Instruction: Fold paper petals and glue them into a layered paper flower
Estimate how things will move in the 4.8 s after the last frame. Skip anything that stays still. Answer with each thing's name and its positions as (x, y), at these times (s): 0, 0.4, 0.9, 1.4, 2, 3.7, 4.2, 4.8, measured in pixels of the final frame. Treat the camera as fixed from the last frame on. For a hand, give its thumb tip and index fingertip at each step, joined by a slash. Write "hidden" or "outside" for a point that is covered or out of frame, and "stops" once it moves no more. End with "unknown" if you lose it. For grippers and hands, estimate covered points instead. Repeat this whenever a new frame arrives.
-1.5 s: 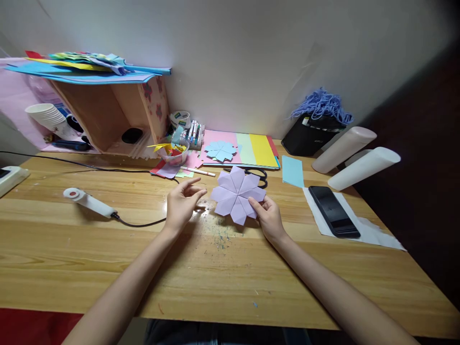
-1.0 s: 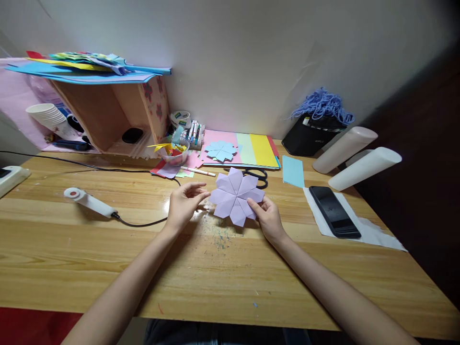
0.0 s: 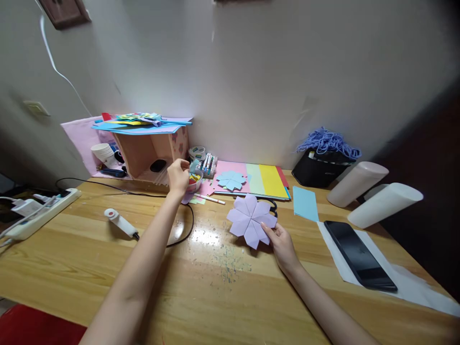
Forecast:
purple paper flower: (251, 219) (250, 219) (250, 219) (250, 219) (250, 219) (254, 230) (252, 228) (246, 236)
left hand: (188, 169)/(189, 163) (190, 174)/(195, 165) (195, 168)/(197, 168) (198, 172)/(201, 169) (203, 173)/(203, 168) (254, 232)/(246, 231) (251, 231)/(247, 231) (245, 238)/(248, 232)
right hand: (263, 224)/(260, 218) (262, 225)/(259, 218) (262, 223)/(259, 218) (262, 224)/(259, 219) (262, 224)/(259, 219) (255, 233)/(252, 227) (258, 230)/(254, 228) (261, 245)/(251, 235)

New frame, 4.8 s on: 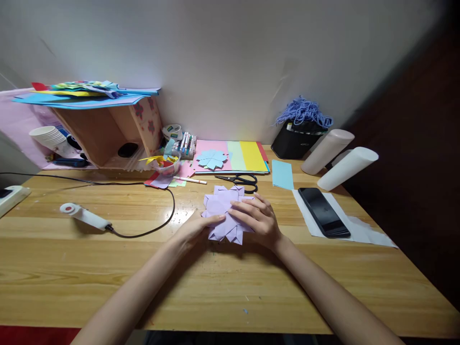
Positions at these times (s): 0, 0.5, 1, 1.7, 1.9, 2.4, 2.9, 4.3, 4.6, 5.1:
purple paper flower: (226, 213) (224, 214) (223, 215) (240, 200) (226, 216) (219, 211) (203, 201) (197, 211) (194, 213) (200, 216)
blue paper flower: (212, 159) (212, 159) (212, 159) (212, 159) (212, 159) (212, 159) (212, 159) (210, 194) (204, 200) (205, 204)
left hand: (225, 214)/(229, 208) (223, 217)/(221, 210) (222, 218)/(220, 212) (201, 197)/(215, 205) (211, 203)/(222, 204) (212, 205)/(218, 207) (185, 189)/(193, 191) (189, 193)/(191, 201) (187, 191)/(191, 195) (189, 193)/(194, 196)
right hand: (241, 219)/(231, 211) (231, 215)/(229, 212) (230, 217)/(230, 216) (246, 206)/(244, 200) (245, 214)/(235, 211) (238, 207)/(234, 206) (220, 158)/(225, 157) (226, 200)/(224, 196) (216, 205)/(219, 204) (220, 206)/(223, 206)

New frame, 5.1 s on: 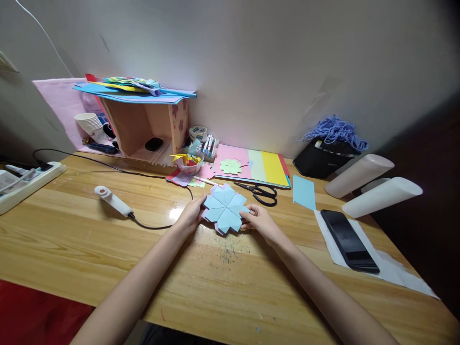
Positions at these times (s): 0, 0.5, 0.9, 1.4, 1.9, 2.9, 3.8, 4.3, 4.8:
purple paper flower: (218, 218) (218, 224) (227, 216) (229, 212) (226, 214) (225, 219) (123, 230) (57, 209) (91, 206)
blue paper flower: (226, 208) (224, 207) (229, 210) (231, 205) (230, 206) (233, 208) (264, 202) stops
white hot glue gun: (113, 200) (113, 200) (113, 200) (113, 200) (113, 200) (113, 200) (113, 200) (116, 203) (128, 200)
left hand: (209, 194)/(214, 197) (221, 203)/(217, 201) (223, 206)/(224, 204) (225, 205)/(226, 199) (225, 204)/(225, 199) (227, 205)/(225, 201) (100, 232)/(104, 224) (41, 219)/(48, 219) (75, 214)/(81, 218)
right hand: (239, 212)/(243, 213) (240, 209)/(242, 210) (247, 206)/(246, 206) (249, 204)/(249, 205) (248, 202)/(252, 200) (249, 203)/(251, 204) (223, 202)/(219, 199) (112, 215)/(116, 211) (114, 215)/(121, 216)

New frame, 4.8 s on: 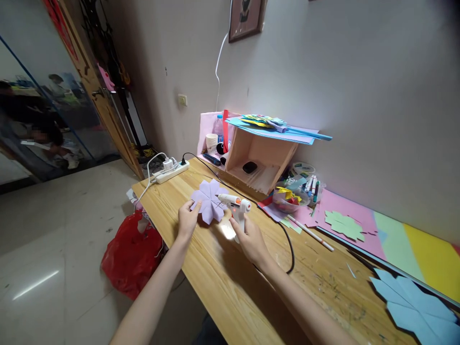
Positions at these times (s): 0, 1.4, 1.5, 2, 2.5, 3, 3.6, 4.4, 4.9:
purple paper flower: (210, 200) (211, 202) (211, 203) (211, 202) (211, 202) (212, 203) (213, 203) (188, 191) (315, 225)
white hot glue gun: (238, 210) (235, 216) (235, 215) (234, 211) (238, 211) (237, 209) (237, 211) (231, 197) (226, 201)
left hand: (201, 202)/(201, 206) (203, 204)/(203, 206) (203, 204)/(203, 206) (204, 204)/(204, 205) (204, 204)/(205, 204) (204, 204)/(205, 205) (204, 205)/(204, 205) (183, 201)/(180, 197) (301, 223)/(294, 215)
right hand: (233, 219)/(231, 221) (229, 226)/(231, 236) (230, 225)/(231, 233) (228, 219)/(231, 231) (233, 219)/(238, 232) (232, 217)/(232, 225) (231, 219)/(236, 232) (227, 206)/(225, 208) (267, 241)/(258, 236)

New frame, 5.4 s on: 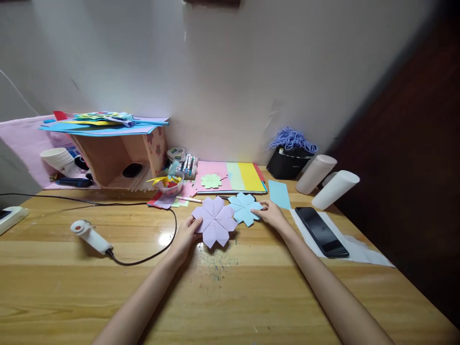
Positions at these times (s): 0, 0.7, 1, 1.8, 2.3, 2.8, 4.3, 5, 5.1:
purple paper flower: (215, 219) (214, 223) (216, 228) (220, 236) (220, 232) (221, 227) (220, 233) stops
blue paper flower: (244, 208) (227, 227) (227, 229) (225, 229) (224, 228) (223, 227) (220, 236) stops
left hand: (205, 217)/(206, 212) (208, 223)/(212, 218) (206, 224)/(212, 219) (216, 229)/(217, 218) (215, 229)/(215, 219) (214, 226)/(215, 220) (216, 235)/(217, 233) stops
right hand: (253, 209)/(257, 204) (240, 222)/(241, 217) (239, 223)/(241, 218) (235, 224)/(239, 220) (237, 222)/(239, 221) (239, 220)/(242, 219) (235, 230)/(235, 228) (231, 233)/(230, 227) (231, 233)/(230, 227)

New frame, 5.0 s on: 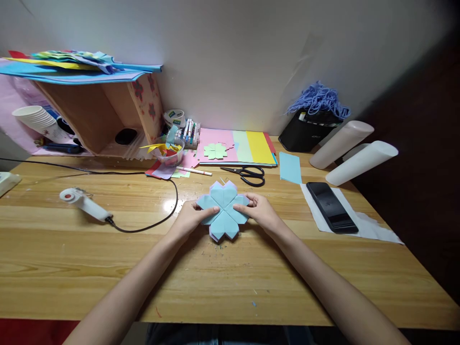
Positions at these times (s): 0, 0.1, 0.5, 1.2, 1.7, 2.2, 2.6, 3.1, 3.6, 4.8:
purple paper flower: (222, 207) (222, 208) (223, 205) (218, 199) (219, 201) (224, 205) (224, 205) (230, 201) (232, 201) (235, 197)
blue paper flower: (223, 210) (222, 210) (223, 207) (218, 204) (220, 205) (225, 209) (224, 208) (231, 203) (233, 203) (238, 198)
left hand: (220, 209)/(218, 206) (219, 209)/(218, 206) (218, 207)/(219, 202) (220, 205)/(216, 199) (220, 207)/(217, 201) (224, 210)/(223, 207) (223, 207)/(220, 207) (222, 209)/(221, 210) (219, 203)/(213, 220) (211, 197)/(220, 192)
right hand: (235, 207)/(233, 200) (235, 207)/(233, 200) (235, 204)/(235, 196) (231, 207)/(235, 204) (228, 211)/(227, 201) (227, 210)/(228, 206) (226, 210)/(224, 201) (232, 205)/(232, 198) (234, 204)/(232, 198) (241, 199)/(237, 193)

